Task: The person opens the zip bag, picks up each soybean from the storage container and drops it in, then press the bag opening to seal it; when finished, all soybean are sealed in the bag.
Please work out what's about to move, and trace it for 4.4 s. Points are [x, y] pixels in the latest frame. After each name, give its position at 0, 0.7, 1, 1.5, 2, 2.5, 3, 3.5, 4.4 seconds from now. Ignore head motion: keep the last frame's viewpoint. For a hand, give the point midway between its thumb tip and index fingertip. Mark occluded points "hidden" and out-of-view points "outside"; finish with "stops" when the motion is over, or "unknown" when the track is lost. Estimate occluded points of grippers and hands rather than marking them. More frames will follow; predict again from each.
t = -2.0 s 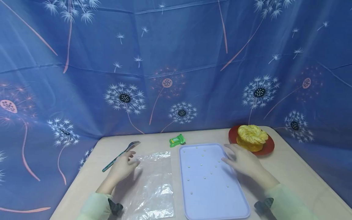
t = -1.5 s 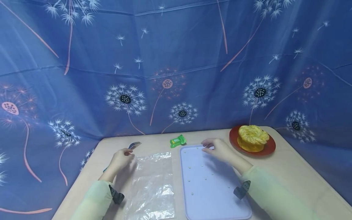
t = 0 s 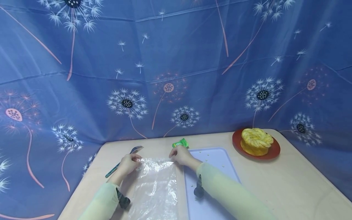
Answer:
left hand: [142, 163] [151, 164] [154, 167] [154, 167] [161, 165] [162, 167] [162, 169] [165, 177] [157, 159]
right hand: [175, 160] [177, 161] [171, 162] [166, 166] [165, 164] [165, 164] [166, 162] [168, 159] [169, 157]

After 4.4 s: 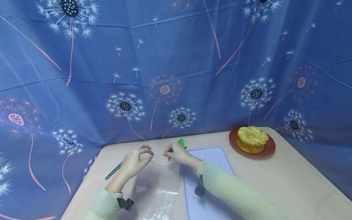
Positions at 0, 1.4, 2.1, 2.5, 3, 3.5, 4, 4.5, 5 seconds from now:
soybean: [198, 151] [198, 151] [198, 151] [198, 151] [198, 151] [197, 151] [196, 152] [195, 148] [180, 147]
left hand: [155, 158] [155, 165] [158, 168] [158, 169] [155, 167] stops
right hand: [167, 157] [167, 159] [168, 159] [169, 157] [197, 147] [201, 151] [200, 153] [199, 149] [183, 148]

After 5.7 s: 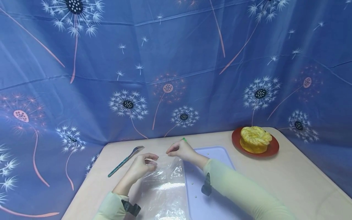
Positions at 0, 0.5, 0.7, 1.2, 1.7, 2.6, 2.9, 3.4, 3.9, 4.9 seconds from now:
soybean: [188, 155] [188, 155] [188, 155] [187, 155] [187, 154] [181, 146] [170, 149] [166, 157] hidden hidden
right hand: [170, 155] [185, 147] [188, 150] [189, 155] [189, 155] [184, 147] [173, 150] [169, 158] [174, 152] [207, 156]

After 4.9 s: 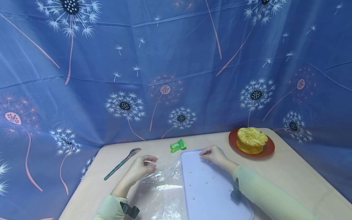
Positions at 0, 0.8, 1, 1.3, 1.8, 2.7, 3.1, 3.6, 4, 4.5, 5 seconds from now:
soybean: [203, 160] [203, 160] [202, 160] [202, 160] [189, 153] [167, 160] hidden hidden hidden hidden hidden
right hand: [204, 157] [207, 161] [207, 161] [206, 160] [193, 155] [170, 162] [172, 160] [192, 148] [205, 151] [208, 155] [208, 155]

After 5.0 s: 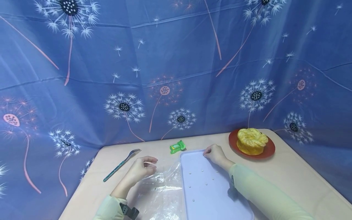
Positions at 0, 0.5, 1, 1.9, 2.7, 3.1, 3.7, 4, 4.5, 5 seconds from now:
soybean: [204, 155] [197, 151] [178, 153] [171, 158] hidden hidden hidden hidden hidden hidden
soybean: [190, 174] [190, 174] [190, 174] [190, 174] [190, 174] [190, 174] [189, 173] [189, 173] [186, 161] [176, 156]
right hand: [208, 156] [201, 152] [181, 155] [174, 161] [192, 167] [192, 173] [193, 176] [193, 175] [190, 163] [180, 159]

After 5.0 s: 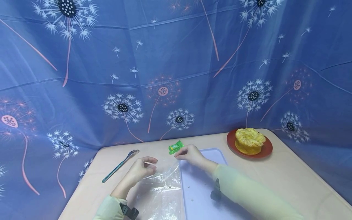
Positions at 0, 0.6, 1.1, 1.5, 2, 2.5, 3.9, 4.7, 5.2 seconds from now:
soybean: [175, 156] [167, 161] hidden hidden hidden hidden hidden hidden hidden
soybean: hidden hidden hidden hidden [201, 171] [200, 171] [168, 161] hidden hidden
right hand: [179, 159] [171, 163] [179, 158] [193, 160] [202, 170] [203, 172] [171, 163] [181, 156] [207, 155]

